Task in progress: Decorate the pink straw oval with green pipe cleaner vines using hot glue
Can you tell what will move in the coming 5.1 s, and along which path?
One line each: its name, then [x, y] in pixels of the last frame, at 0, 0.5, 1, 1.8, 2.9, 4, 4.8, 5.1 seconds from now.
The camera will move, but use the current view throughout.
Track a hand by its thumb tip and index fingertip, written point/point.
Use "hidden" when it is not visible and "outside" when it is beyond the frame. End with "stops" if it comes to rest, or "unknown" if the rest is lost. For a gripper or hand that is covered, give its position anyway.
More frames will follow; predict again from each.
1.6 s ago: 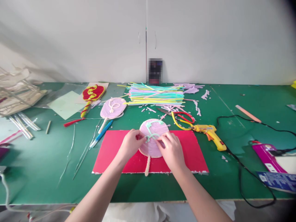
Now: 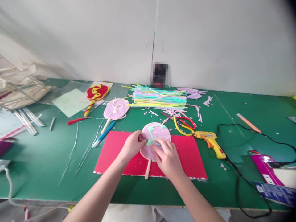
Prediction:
left hand: [144, 142]/[144, 140] [140, 143]/[143, 137] [147, 159]/[151, 145] [159, 174]/[154, 147] [143, 146]/[146, 143] [147, 136]/[148, 136] [146, 136]/[146, 135] [143, 129]/[142, 128]
right hand: [156, 150]/[150, 146] [155, 150]/[150, 146] [155, 149]/[151, 147] [161, 147]/[156, 141] [175, 145]/[171, 142] [159, 141]/[157, 140] stops

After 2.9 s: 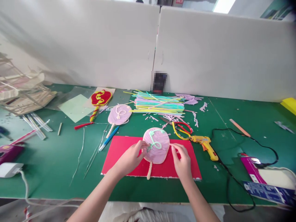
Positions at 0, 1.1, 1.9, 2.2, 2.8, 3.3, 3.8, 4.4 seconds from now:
yellow hot glue gun: [205, 143] [205, 143] [205, 143] [205, 143] [204, 142] [202, 140] [173, 148] [171, 148]
green pipe cleaner vine: [154, 143] [155, 144] [155, 144] [153, 143] [153, 149] [151, 149] [148, 139] [148, 139]
left hand: [146, 150]/[149, 147] [149, 140]/[150, 140] [148, 140]/[148, 139] [145, 134]/[144, 133] [145, 140]/[143, 140] [146, 134]/[148, 132] [167, 149]/[172, 142] [165, 148]/[171, 142]
right hand: [174, 149]/[171, 146] [160, 145]/[158, 144] [159, 144]/[157, 143] [160, 144]/[157, 143] [202, 145]/[211, 144] [201, 146]/[208, 140] [177, 154]/[179, 145] [174, 155]/[175, 147]

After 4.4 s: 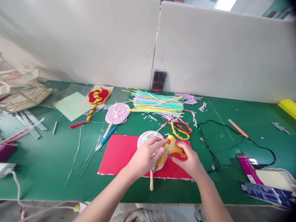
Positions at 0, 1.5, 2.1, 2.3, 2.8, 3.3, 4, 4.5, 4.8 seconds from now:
yellow hot glue gun: [170, 148] [164, 135] [163, 135] [164, 135] [164, 136] [164, 137] [188, 139] [194, 142] [194, 142]
green pipe cleaner vine: [146, 139] [149, 150] stops
left hand: [163, 149]/[170, 142] [140, 147]/[141, 147] [140, 147]/[141, 146] [139, 147]/[141, 147] [139, 148]/[141, 147] [139, 148]/[141, 147] [139, 148]/[141, 147] [140, 147]/[142, 147] [142, 146]/[144, 146]
right hand: [172, 156]/[174, 147] [166, 143]/[167, 137] [168, 143]/[167, 137] [168, 143]/[168, 137] [169, 144]/[167, 137] [169, 146]/[167, 139] [183, 144]/[190, 143] [162, 153]/[161, 151] [155, 150]/[155, 150]

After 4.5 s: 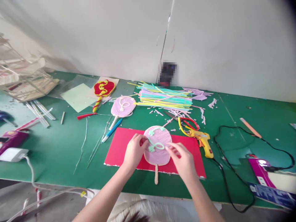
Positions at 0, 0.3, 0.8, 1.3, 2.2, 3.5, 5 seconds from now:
left hand: [146, 141]/[147, 141] [147, 140]/[149, 140] [148, 140]/[150, 139] [145, 135]/[146, 133] [145, 135]/[146, 132] [146, 139]/[146, 134] [147, 149]/[151, 145]
right hand: [169, 149]/[167, 146] [161, 145]/[161, 145] [157, 146]/[156, 146] [157, 146]/[156, 147] [156, 146]/[154, 147] stops

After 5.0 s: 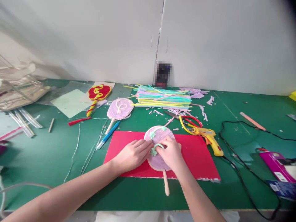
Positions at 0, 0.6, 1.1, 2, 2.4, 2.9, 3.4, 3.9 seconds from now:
right hand: [158, 146]/[156, 147] [160, 147]/[159, 142] [164, 143]/[163, 144] [161, 141]/[158, 142] [160, 139]/[158, 141] [158, 144]/[155, 141] stops

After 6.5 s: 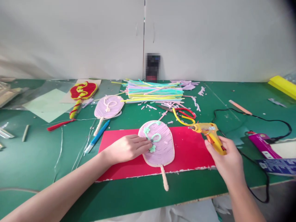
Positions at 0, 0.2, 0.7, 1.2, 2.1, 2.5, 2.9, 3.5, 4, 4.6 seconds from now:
yellow hot glue gun: [210, 131] [206, 135] [197, 138] [188, 144] [181, 145] [181, 145] [181, 145] [184, 146] [204, 138] [197, 137]
right hand: [205, 142]/[213, 139] [202, 146]/[210, 141] [194, 150]/[202, 143] [188, 157]/[195, 148] [186, 158]/[187, 150] [188, 157]/[188, 151] [184, 158]/[188, 150] [187, 158]/[190, 150] [200, 148]/[210, 143] [162, 162]/[155, 151]

